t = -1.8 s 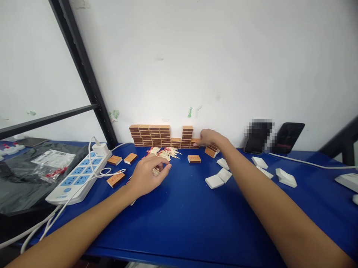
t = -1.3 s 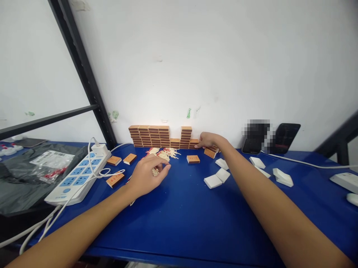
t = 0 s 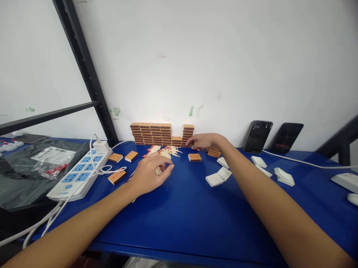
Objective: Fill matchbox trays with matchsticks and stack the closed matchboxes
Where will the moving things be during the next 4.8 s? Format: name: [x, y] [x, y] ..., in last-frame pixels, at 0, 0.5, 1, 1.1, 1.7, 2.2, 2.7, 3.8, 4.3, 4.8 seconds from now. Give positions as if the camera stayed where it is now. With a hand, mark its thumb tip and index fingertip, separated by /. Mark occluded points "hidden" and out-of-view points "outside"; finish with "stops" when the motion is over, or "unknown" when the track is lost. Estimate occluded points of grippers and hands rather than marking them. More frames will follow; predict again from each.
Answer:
orange matchbox: [195, 157] [195, 157] [195, 157] [195, 157] [195, 157] [193, 156] [182, 150] [176, 138] stops
left hand: [172, 166]/[173, 166] [172, 166]/[173, 166] [172, 166]/[173, 166] [172, 166]/[173, 166] [173, 167]/[173, 169] [173, 168]/[173, 170] [173, 168]/[173, 170] [175, 170]/[174, 172] stops
right hand: [191, 151]/[186, 147] [191, 143]/[185, 140] [190, 143]/[187, 144] [189, 142]/[186, 143] [189, 150]/[187, 149] [199, 164]/[196, 155] [187, 158]/[179, 152] [178, 140]/[179, 137] [178, 137]/[178, 137] [173, 139]/[173, 141]

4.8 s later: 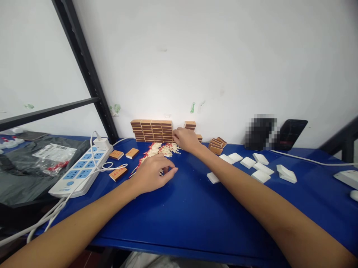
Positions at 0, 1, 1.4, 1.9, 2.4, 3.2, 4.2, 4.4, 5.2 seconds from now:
white matchbox tray: [213, 178] [219, 180] [195, 179] [184, 178] [180, 176] [185, 185] stops
small bunch of red-tipped matchsticks: hidden hidden hidden hidden [175, 148] [195, 167] stops
left hand: [176, 169]/[175, 172] [180, 177]/[178, 179] [182, 180]/[184, 165] [182, 187]/[180, 173] [180, 185]/[175, 177] [184, 192]/[180, 182] stops
right hand: [174, 136]/[174, 138] [224, 186]/[217, 174] [189, 176]/[192, 184] [181, 156]/[182, 158] [175, 152]/[178, 153] [200, 172]/[202, 171] [195, 176]/[199, 179] [194, 173]/[197, 176] [197, 170]/[197, 169]

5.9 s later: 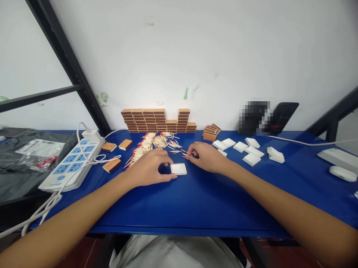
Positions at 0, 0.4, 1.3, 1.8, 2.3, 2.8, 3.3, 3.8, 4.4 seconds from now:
small bunch of red-tipped matchsticks: [185, 154] [185, 155] [176, 164] hidden hidden hidden hidden hidden hidden
small bunch of red-tipped matchsticks: hidden hidden hidden [188, 153] [193, 153] [193, 154] [193, 153] [178, 166] hidden
right hand: [188, 156]/[190, 157] [188, 156]/[190, 156] [181, 164]/[180, 165] [190, 154]/[196, 155] [198, 154]/[203, 159] [198, 155]/[198, 154] [200, 153]/[200, 156] [186, 166]/[187, 168] [189, 155]/[191, 156]

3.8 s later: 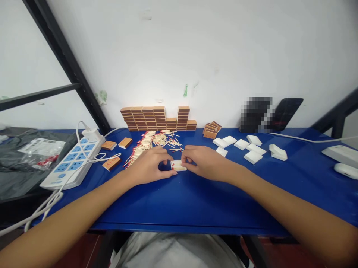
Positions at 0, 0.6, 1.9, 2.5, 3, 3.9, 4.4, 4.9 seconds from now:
white matchbox tray: [178, 165] [178, 165] [177, 163] [177, 164] [177, 164] [176, 161] stops
small bunch of red-tipped matchsticks: hidden hidden hidden hidden [174, 149] [172, 146] [175, 149] [174, 159]
left hand: [176, 173]/[174, 164] [175, 173]/[173, 165] [174, 171]/[171, 163] [175, 171]/[173, 164] [175, 171]/[172, 164] [173, 168]/[169, 162] stops
right hand: [185, 164]/[186, 166] [189, 153]/[191, 154] [184, 157]/[185, 160] [183, 152]/[185, 151] [179, 149]/[180, 150] [174, 148]/[175, 147] [180, 147]/[182, 149] [179, 159]/[181, 160]

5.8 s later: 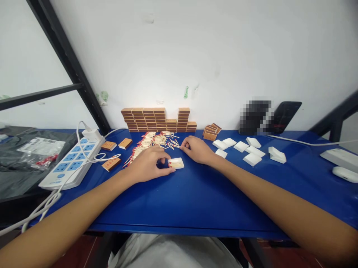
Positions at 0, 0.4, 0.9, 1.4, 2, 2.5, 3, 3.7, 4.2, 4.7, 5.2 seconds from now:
small bunch of red-tipped matchsticks: [177, 147] [184, 149] [182, 152] [187, 155] [179, 157] [175, 162] hidden hidden hidden hidden hidden
right hand: [182, 147]/[183, 149] [188, 149]/[190, 151] [186, 152]/[189, 154] [190, 152]/[191, 153] [185, 157]/[186, 159] [182, 163]/[181, 165] [181, 162]/[181, 163] [174, 169]/[178, 171] [176, 173]/[177, 173] [177, 170]/[180, 172] [186, 158]/[189, 156]

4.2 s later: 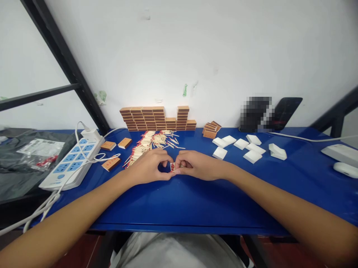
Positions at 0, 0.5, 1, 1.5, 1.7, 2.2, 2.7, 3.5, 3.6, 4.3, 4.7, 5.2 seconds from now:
white matchbox tray: [175, 167] [176, 168] [177, 167] [178, 167] [176, 163] [175, 163] stops
small bunch of red-tipped matchsticks: hidden hidden hidden hidden hidden hidden [170, 145] [179, 150] [178, 150] [177, 150] [175, 152] hidden
left hand: [175, 173]/[171, 168] [174, 173]/[173, 167] [173, 173]/[172, 167] [174, 172]/[172, 167] [173, 170]/[170, 164] [172, 168]/[169, 163] [173, 169]/[170, 165] [172, 168]/[169, 164] stops
right hand: [175, 171]/[177, 172] [177, 168]/[180, 171] [185, 156]/[189, 154] [181, 149]/[184, 148] [182, 149]/[185, 151] [177, 160]/[180, 161] [173, 146]/[174, 147] [183, 151]/[185, 152] [182, 150]/[184, 151] [182, 150]/[182, 150] [180, 151]/[181, 153] [185, 146]/[186, 145]

